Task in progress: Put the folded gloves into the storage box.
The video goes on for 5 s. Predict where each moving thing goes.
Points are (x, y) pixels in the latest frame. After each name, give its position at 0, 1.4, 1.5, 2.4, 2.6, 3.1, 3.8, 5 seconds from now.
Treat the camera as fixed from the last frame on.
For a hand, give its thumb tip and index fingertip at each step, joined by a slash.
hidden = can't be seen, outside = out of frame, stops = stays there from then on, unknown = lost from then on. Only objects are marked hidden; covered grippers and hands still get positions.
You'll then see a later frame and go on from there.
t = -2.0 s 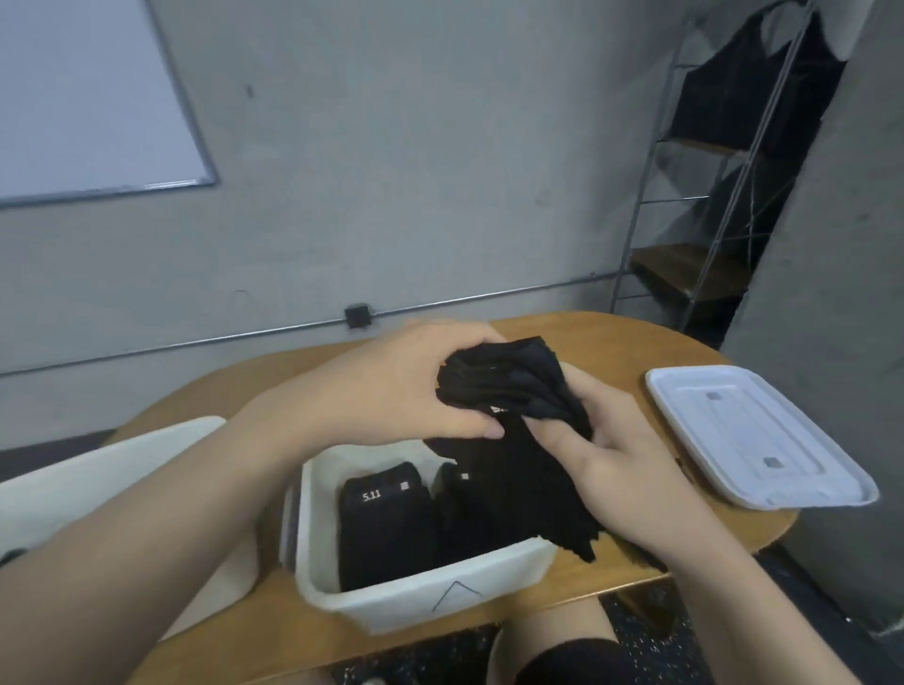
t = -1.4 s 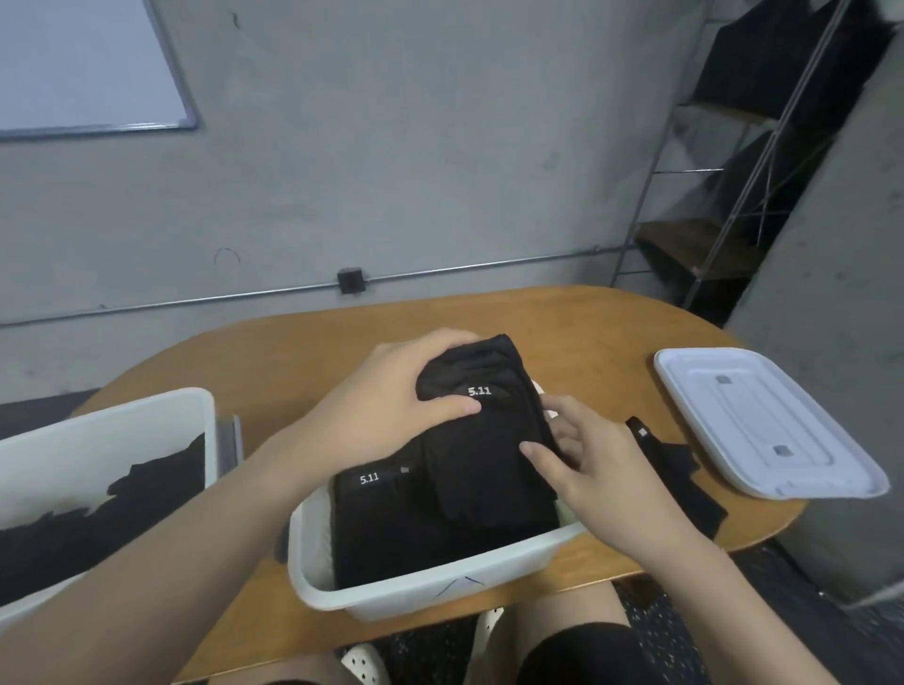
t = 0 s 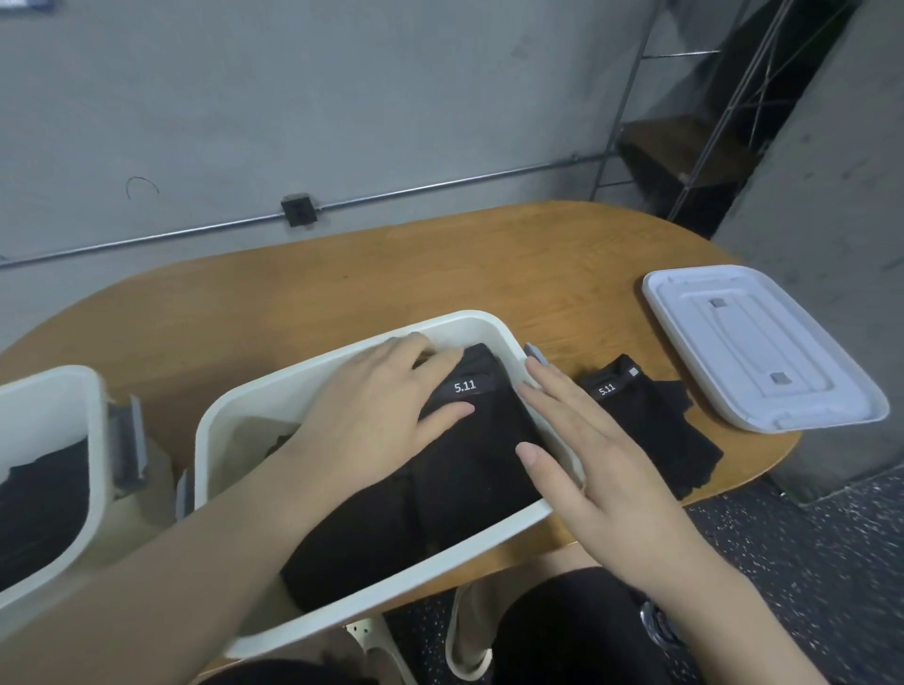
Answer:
stack of black gloves: (469, 445) (447, 455) (447, 455) (447, 455) (447, 455) (447, 455) (447, 455) hidden
stack of black gloves: (655, 424) (655, 424) (655, 424) (649, 405) (656, 401) (733, 318) (513, 359) (451, 414)
left hand: (467, 401)/(457, 353) (610, 351)/(609, 313) (612, 369)/(613, 325) (627, 407)/(608, 397) (634, 398)/(629, 388) (713, 324)/(685, 293) (606, 399)/(534, 335) (415, 382)/(415, 359)
right hand: (520, 445)/(517, 378) (644, 439)/(647, 399) (633, 436)/(640, 395) (633, 437)/(652, 395) (644, 431)/(658, 387) (640, 375)/(740, 296) (453, 426)/(564, 252) (467, 362)/(455, 346)

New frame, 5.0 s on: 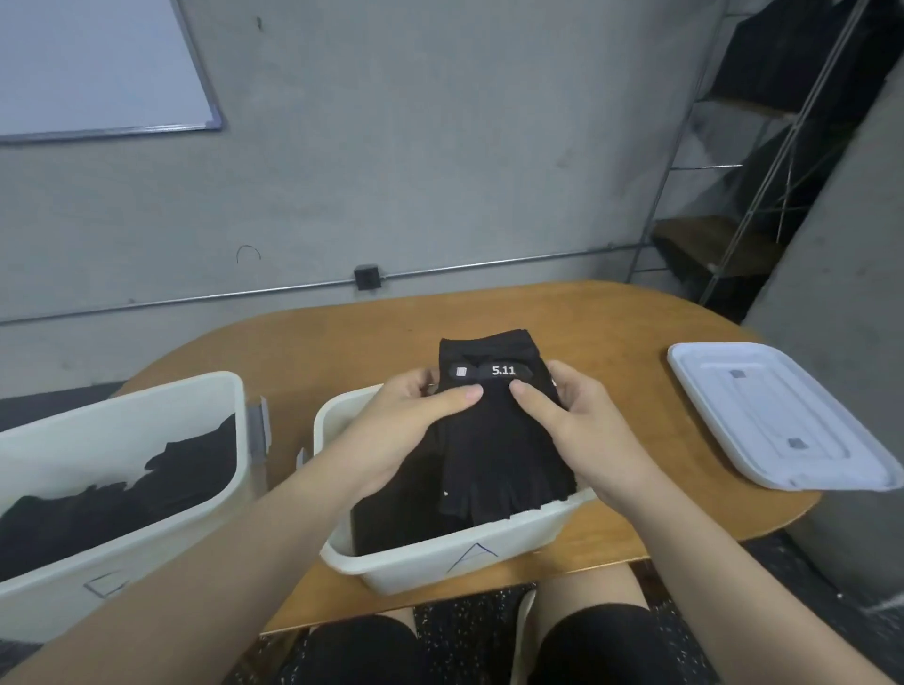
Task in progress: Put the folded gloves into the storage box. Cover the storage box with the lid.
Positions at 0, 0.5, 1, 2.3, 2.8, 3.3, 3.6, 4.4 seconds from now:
stack of black gloves: (499, 427) (500, 444) (512, 451) (549, 380) stops
white storage box marked A: (441, 497) (441, 497) (441, 497) (499, 419) (522, 419) stops
white lid with grey handle: (780, 414) (780, 414) (780, 414) (780, 414) (780, 414) (780, 414) (777, 412) (796, 361)
left hand: (476, 395)/(475, 383) (483, 406)/(477, 416) (498, 429)/(482, 376) (467, 449)/(411, 368) (477, 430)/(435, 367) (664, 514)/(670, 457) (672, 515)/(667, 464) (744, 323)/(692, 288)
right hand: (515, 383)/(506, 373) (532, 434)/(533, 373) (534, 434)/(524, 392) (614, 395)/(608, 355) (663, 392)/(659, 364) (746, 478)/(754, 447) (770, 492)/(759, 463) outside

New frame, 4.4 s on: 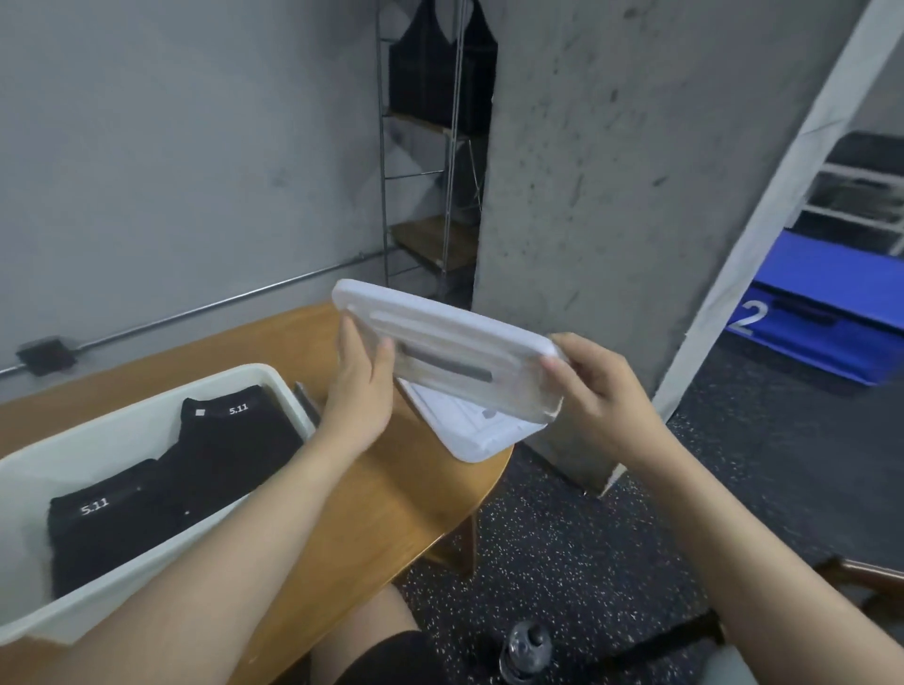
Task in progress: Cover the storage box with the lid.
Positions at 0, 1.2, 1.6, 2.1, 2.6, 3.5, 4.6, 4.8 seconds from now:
white storage box marked A: (148, 501) (148, 501) (148, 501) (148, 501) (148, 501) (150, 566) (161, 444) (164, 436)
white lid with grey handle: (445, 356) (160, 453) (176, 459) (179, 463) (174, 463) (164, 473) (149, 380) (147, 373)
left hand: (386, 337)/(347, 311) outside outside outside outside (5, 547)/(30, 533) (37, 434)/(20, 428) (36, 424)/(11, 427)
right hand: (541, 350)/(528, 361) (256, 341)/(246, 352) (250, 345)/(237, 357) (248, 356)/(244, 369) (270, 400)/(323, 388) (276, 410)/(290, 393) (258, 349)/(273, 329) (254, 339)/(270, 324)

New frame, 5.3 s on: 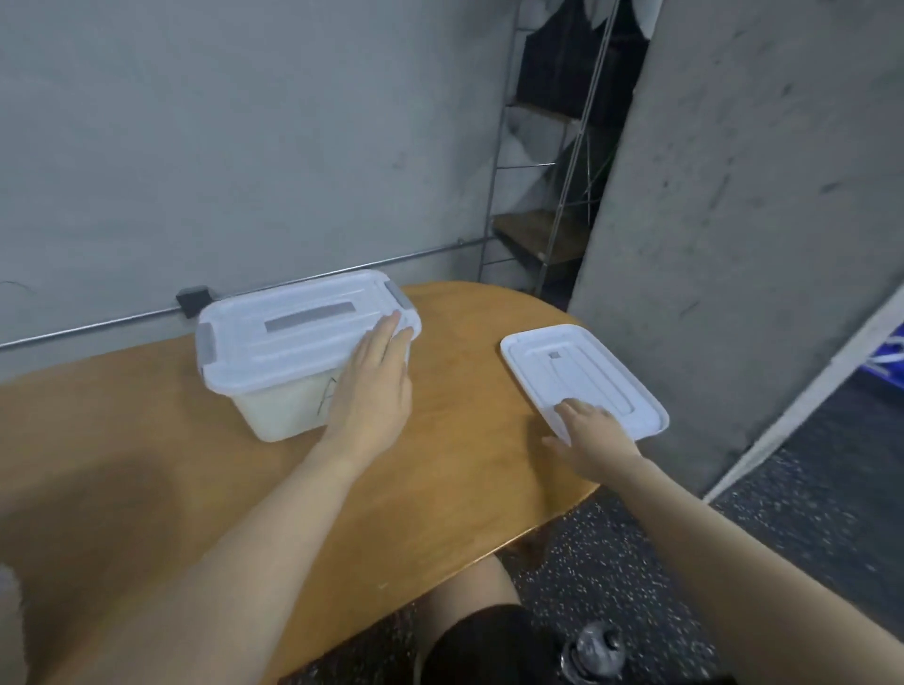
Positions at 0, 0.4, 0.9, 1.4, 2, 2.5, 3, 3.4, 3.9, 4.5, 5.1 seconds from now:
white lid with grey handle: (582, 381) (582, 381) (575, 423) (573, 365) (366, 412) outside outside outside outside outside outside
left hand: (393, 370)/(403, 333) (483, 460)/(471, 420) (477, 461)/(465, 425) (464, 376)/(435, 338) (192, 442)/(170, 475) outside outside outside outside outside outside
right hand: (543, 432)/(554, 413) (567, 476)/(574, 437) (598, 500)/(583, 478) (680, 374)/(672, 394) (503, 334)/(480, 370) outside outside outside outside outside outside

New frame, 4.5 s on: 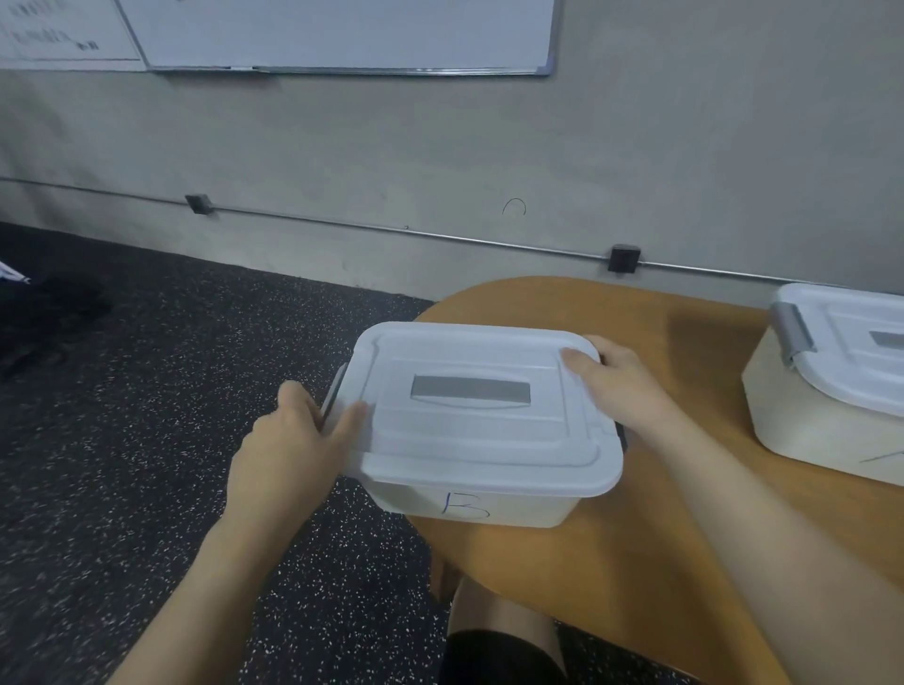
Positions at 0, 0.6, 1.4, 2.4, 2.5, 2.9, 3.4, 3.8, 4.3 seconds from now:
white lid with grey handle: (476, 404) (474, 400) (475, 399) (486, 395) (498, 377) (679, 246) outside outside outside
white storage box marked B: (473, 491) (473, 491) (474, 488) (488, 490) (500, 476) (685, 373) outside outside outside
left hand: (359, 398)/(319, 422) (373, 407)/(368, 413) (364, 403)/(366, 421) (386, 392)/(398, 358) (397, 374)/(423, 347) (546, 267)/(555, 258) outside outside outside
right hand: (569, 347)/(557, 350) (572, 411)/(571, 417) (585, 399)/(588, 416) (582, 400)/(583, 374) (588, 387)/(597, 358) (845, 275)/(851, 230) outside outside outside

